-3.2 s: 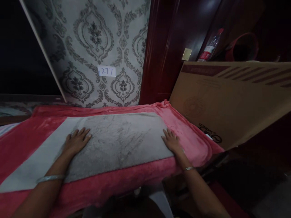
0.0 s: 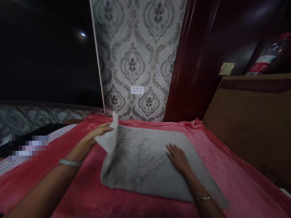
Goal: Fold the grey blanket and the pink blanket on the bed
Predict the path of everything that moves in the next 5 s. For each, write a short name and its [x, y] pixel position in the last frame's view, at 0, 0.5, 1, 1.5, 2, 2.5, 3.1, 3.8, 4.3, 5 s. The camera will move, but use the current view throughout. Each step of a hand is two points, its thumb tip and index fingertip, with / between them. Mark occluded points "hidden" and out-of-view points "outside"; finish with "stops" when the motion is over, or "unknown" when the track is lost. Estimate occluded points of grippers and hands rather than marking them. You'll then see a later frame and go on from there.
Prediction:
grey blanket: [148, 160] [160, 163] [158, 161] [157, 159] [156, 158] [158, 159] [160, 158] [159, 157] [148, 159] [157, 157]
left hand: [108, 131]/[110, 127] [158, 156]/[159, 148] unknown

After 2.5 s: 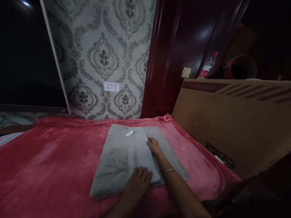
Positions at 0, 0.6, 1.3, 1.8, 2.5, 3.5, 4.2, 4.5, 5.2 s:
grey blanket: [136, 156] [138, 154] [137, 154] [124, 158] [135, 154] [136, 155] [139, 155] stops
left hand: [146, 179]/[151, 172] [147, 181]/[151, 174] [142, 175]/[148, 169] [73, 148]/[85, 136] [134, 178]/[140, 171] [138, 180]/[146, 172] [120, 175]/[121, 159] [118, 164]/[119, 156] [121, 136]/[119, 130]

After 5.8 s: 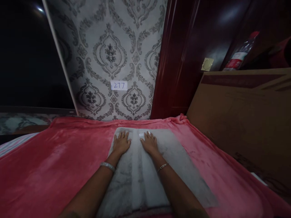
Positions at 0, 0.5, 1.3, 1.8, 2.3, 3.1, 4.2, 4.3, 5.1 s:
left hand: [129, 140]/[128, 133] [130, 140]/[126, 133] [127, 137]/[123, 132] [131, 170]/[129, 154] [130, 167]/[128, 153] [131, 137]/[129, 130] [127, 136]/[120, 132] [126, 136]/[120, 132] [127, 146]/[125, 140]
right hand: [141, 139]/[144, 134] [140, 140]/[142, 131] [140, 140]/[146, 134] [141, 140]/[146, 135] [135, 176]/[141, 158] [137, 147]/[140, 138] unknown

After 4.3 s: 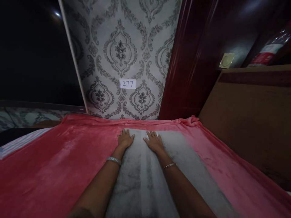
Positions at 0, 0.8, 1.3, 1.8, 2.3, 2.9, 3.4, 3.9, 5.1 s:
grey blanket: [157, 170] [157, 170] [157, 170] [157, 170] [157, 170] [139, 175] [139, 170] stops
left hand: [133, 135]/[127, 131] [135, 146]/[132, 139] [141, 165]/[141, 151] [140, 162]/[140, 149] [140, 163]/[140, 150] [120, 144]/[127, 139] [129, 153]/[132, 145] [136, 143]/[134, 141] [148, 132]/[145, 123]
right hand: [144, 138]/[147, 132] [154, 158]/[157, 148] [149, 179]/[153, 161] [210, 194]/[211, 180] [219, 189]/[217, 183] [154, 169]/[148, 159] [145, 202]/[139, 178] [145, 209]/[142, 206] [142, 203]/[139, 189]

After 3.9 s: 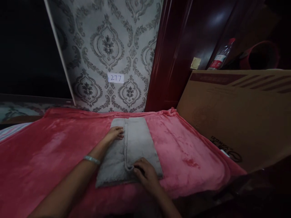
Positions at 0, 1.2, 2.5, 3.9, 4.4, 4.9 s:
left hand: [125, 130]/[124, 130] [135, 122]/[133, 115] [133, 143]/[135, 137] [108, 158]/[117, 148] [108, 158]/[116, 148] [106, 155]/[113, 144]
right hand: [133, 171]/[131, 170] [131, 168]/[128, 160] [128, 185]/[126, 168] [155, 156]/[148, 146] [154, 156]/[148, 146] [152, 151]/[145, 144]

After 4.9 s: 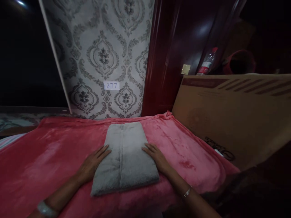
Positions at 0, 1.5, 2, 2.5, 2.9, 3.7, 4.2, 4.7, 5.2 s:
left hand: [103, 162]/[110, 151] [109, 178]/[115, 162] [109, 178]/[115, 163] [109, 178]/[114, 163] [108, 172]/[115, 159] [105, 169]/[113, 156] [105, 169]/[114, 158] [106, 170]/[113, 158] [101, 169]/[112, 158]
right hand: [149, 155]/[142, 149] [155, 170]/[147, 162] unknown

